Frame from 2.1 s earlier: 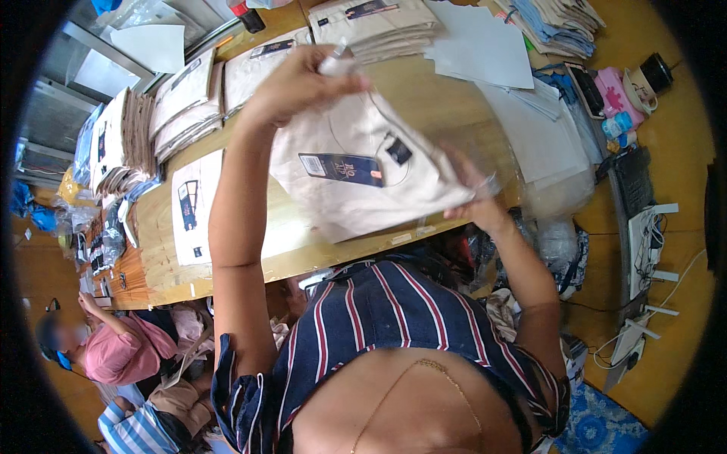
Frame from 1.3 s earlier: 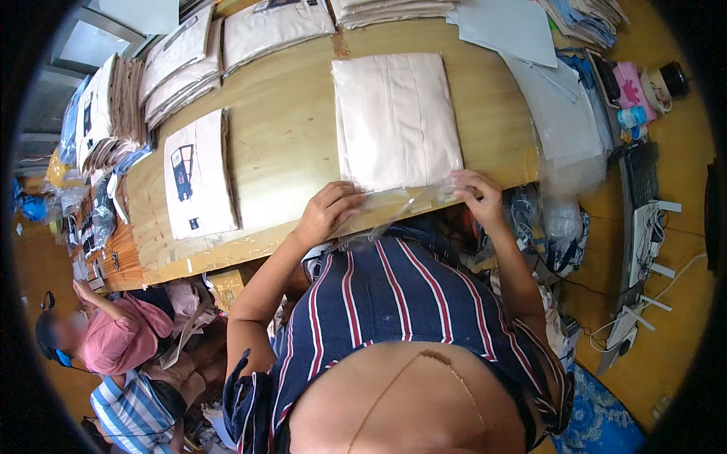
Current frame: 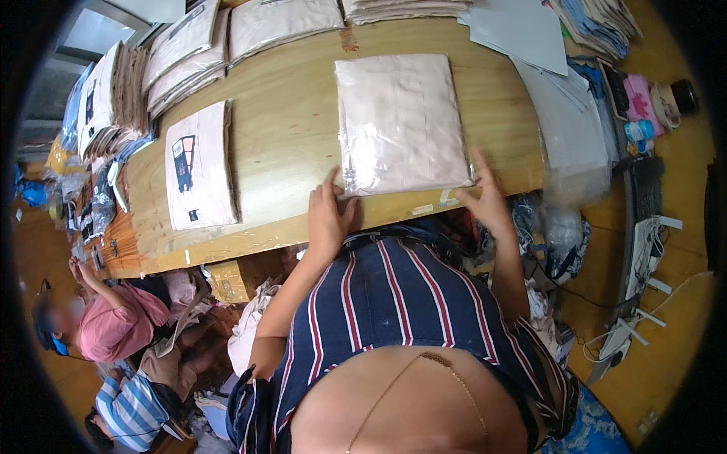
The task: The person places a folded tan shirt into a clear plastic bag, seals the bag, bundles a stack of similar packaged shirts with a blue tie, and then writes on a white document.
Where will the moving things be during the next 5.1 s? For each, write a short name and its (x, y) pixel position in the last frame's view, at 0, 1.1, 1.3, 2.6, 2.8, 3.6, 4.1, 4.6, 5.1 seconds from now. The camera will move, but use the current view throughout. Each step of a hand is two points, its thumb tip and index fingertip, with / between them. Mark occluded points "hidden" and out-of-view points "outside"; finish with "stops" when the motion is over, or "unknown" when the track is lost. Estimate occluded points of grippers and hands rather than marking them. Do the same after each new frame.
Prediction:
tan shirt in clear plastic bag: (402, 125) (383, 164) (382, 164) (362, 134) (362, 134) hidden hidden hidden hidden
tan shirt in clear plastic bag: outside outside outside outside outside (359, 129) (375, 179) hidden hidden
tan shirt in clear plastic bag: hidden hidden hidden hidden hidden outside (378, 86) (365, 146) (378, 216)
tan shirt in clear plastic bag: hidden hidden hidden hidden hidden hidden outside outside (374, 99)
left hand: (344, 199)/(334, 171) (379, 137)/(368, 109) (379, 144)/(368, 118) (327, 109)/(310, 90) (286, 137)/(281, 127) (337, 173)/(307, 131) (262, 157)/(297, 143) (331, 172)/(289, 139) (262, 150)/(301, 139)
right hand: (462, 187)/(474, 150) (384, 124)/(396, 96) (384, 129)/(396, 101) outside outside outside/(419, 3) (431, 62)/(420, 45) outside/(417, 2) (438, 80)/(421, 72)

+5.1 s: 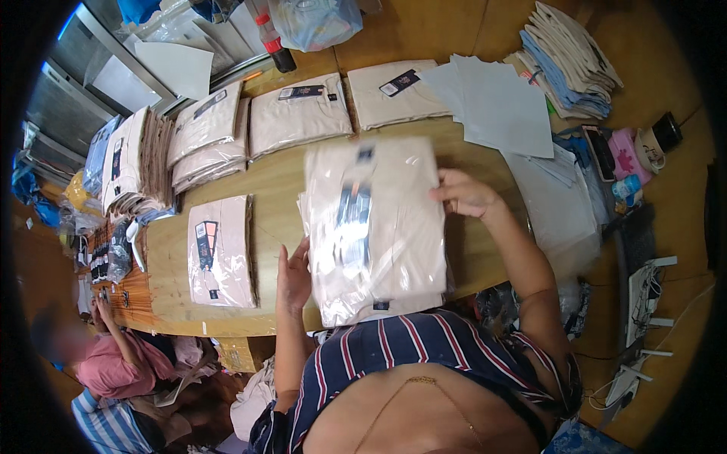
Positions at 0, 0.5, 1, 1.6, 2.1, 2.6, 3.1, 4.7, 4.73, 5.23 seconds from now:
tan shirt in clear plastic bag: (375, 218) (372, 242) hidden hidden hidden hidden hidden hidden hidden hidden
tan shirt in clear plastic bag: (394, 92) (391, 81) (364, 257) hidden hidden hidden hidden hidden hidden hidden
stack of bagged tan shirts: hidden hidden (369, 258) (348, 185) (366, 234) (366, 264) (378, 256) (368, 241) (372, 241) (391, 249)
left hand: (281, 246)/(315, 238) (330, 229)/(295, 208) (304, 239)/(297, 228) (328, 283)/(317, 257) (339, 279)/(324, 241) (408, 310)/(406, 271) (469, 305)/(476, 293) (457, 287)/(459, 280) (456, 291)/(456, 281) (476, 288)/(477, 264)
right hand: (430, 189)/(416, 179) (404, 79)/(403, 79) (429, 229)/(436, 195) (421, 252)/(417, 202) (431, 262)/(419, 220) (359, 202)/(360, 146) (310, 226)/(332, 199) (311, 207)/(319, 186) (322, 199)/(328, 183) (562, 132)/(562, 131)

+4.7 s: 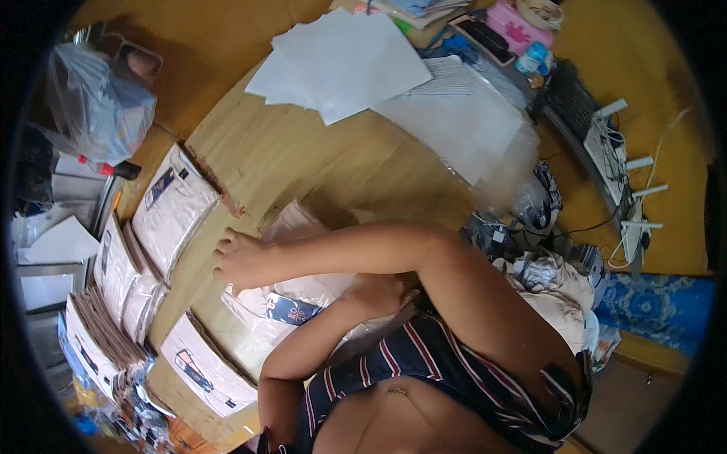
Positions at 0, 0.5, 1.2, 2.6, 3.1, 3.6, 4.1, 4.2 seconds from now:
stack of bagged tan shirts: (309, 284) (321, 300) (318, 321) stops
blue fabric tie: (454, 48) (445, 51) (329, 40) (292, 367) (276, 377) (343, 269) (303, 328) (303, 330)
left hand: (413, 284)/(409, 269) (422, 298)/(410, 269) (317, 98)/(334, 97) (297, 367)/(302, 372) (262, 379)/(241, 361) (317, 290)/(323, 279) (379, 271)/(373, 256) (374, 278)/(372, 267)
right hand: (238, 286)/(233, 266) (433, 45)/(434, 43) outside (381, 222)/(377, 228) (400, 199)/(407, 203) (355, 237)/(350, 233) (382, 266)/(391, 265) (384, 262)/(384, 264)

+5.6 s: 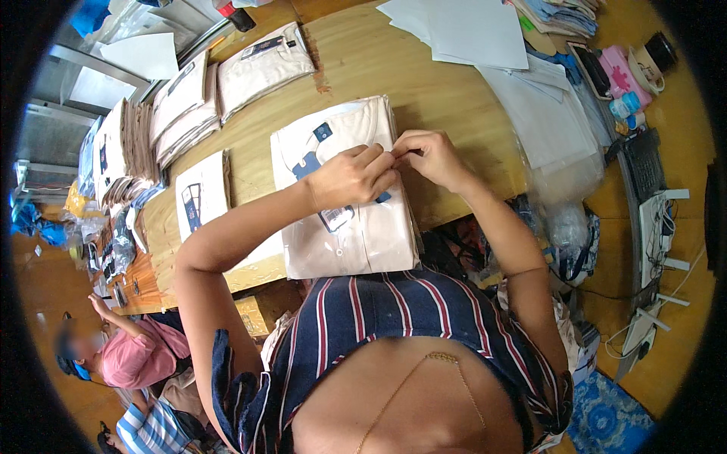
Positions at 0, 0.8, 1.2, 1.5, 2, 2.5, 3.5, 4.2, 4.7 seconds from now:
stack of bagged tan shirts: (343, 191) (300, 198) (293, 205) (295, 192) (292, 178) (250, 170) (261, 180) (280, 182) (293, 182)
blue fabric tie: (384, 187) (295, 168) (291, 193) (231, 145) (246, 154) (264, 162) (277, 155) (283, 164) (323, 195)
left hand: (379, 182)/(382, 173) (237, 158)/(256, 187) (181, 209)/(199, 235) (161, 124)/(175, 137) (259, 171)/(257, 156) (223, 167)/(242, 165) (284, 149)/(279, 150) (288, 165)/(286, 153) (289, 172)/(290, 158)
right hand: (406, 162)/(396, 156) (333, 111)/(332, 138) (324, 153)/(343, 169) (267, 175)/(282, 169) (266, 171)/(276, 160) (287, 132)/(301, 147) (234, 140)/(227, 134) (297, 221)/(271, 216) (310, 141)/(297, 131)

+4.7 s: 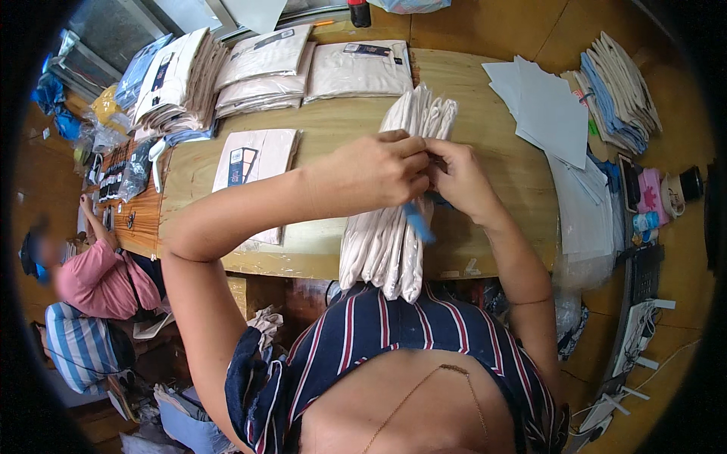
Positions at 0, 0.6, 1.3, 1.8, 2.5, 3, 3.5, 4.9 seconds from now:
stack of bagged tan shirts: (400, 195) (406, 194) (457, 205) (465, 185) (412, 196) (409, 214) (405, 217) (379, 222)
blue fabric tie: (419, 218) (410, 176) (456, 197) (441, 196) (421, 195) (416, 217) stops
left hand: (401, 185)/(408, 174) (392, 180)/(388, 177) (427, 175)/(421, 180) (414, 220)/(398, 155) (334, 172)/(338, 175) (352, 187)/(325, 177) (395, 141)/(380, 152) (398, 165)/(383, 161)
right hand: (420, 165)/(412, 151) (420, 160)/(413, 155) (499, 200)/(509, 183) (495, 225)/(514, 184) (486, 150)/(478, 155) (459, 197)/(477, 178) (410, 138)/(423, 152) (420, 167)/(421, 172)

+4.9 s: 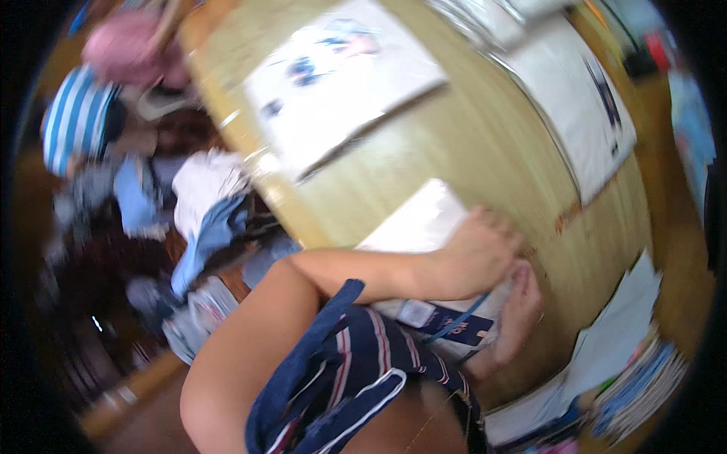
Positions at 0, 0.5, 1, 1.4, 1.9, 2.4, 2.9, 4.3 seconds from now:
stack of bagged tan shirts: (432, 272) (458, 279) (243, 291) (205, 322) hidden hidden hidden hidden
blue fabric tie: (460, 318) (470, 301) (244, 292) (217, 335) hidden hidden hidden hidden
pile of white paper sheets: (608, 335) (608, 335) (608, 335) (608, 335) (608, 335) (608, 335) (637, 335) (643, 333)
left hand: (516, 269)/(511, 238) (391, 260)/(389, 209) (242, 311)/(252, 293) (228, 356)/(230, 341) (211, 271)/(216, 269) (293, 256)/(295, 247) (358, 311)/(363, 297) outside
right hand: (526, 273)/(520, 269) (536, 332)/(541, 303) (234, 286)/(230, 246) (167, 308)/(145, 286) (311, 295)/(303, 274) (532, 374)/(548, 370) (614, 318)/(617, 341) (459, 390)/(481, 388)

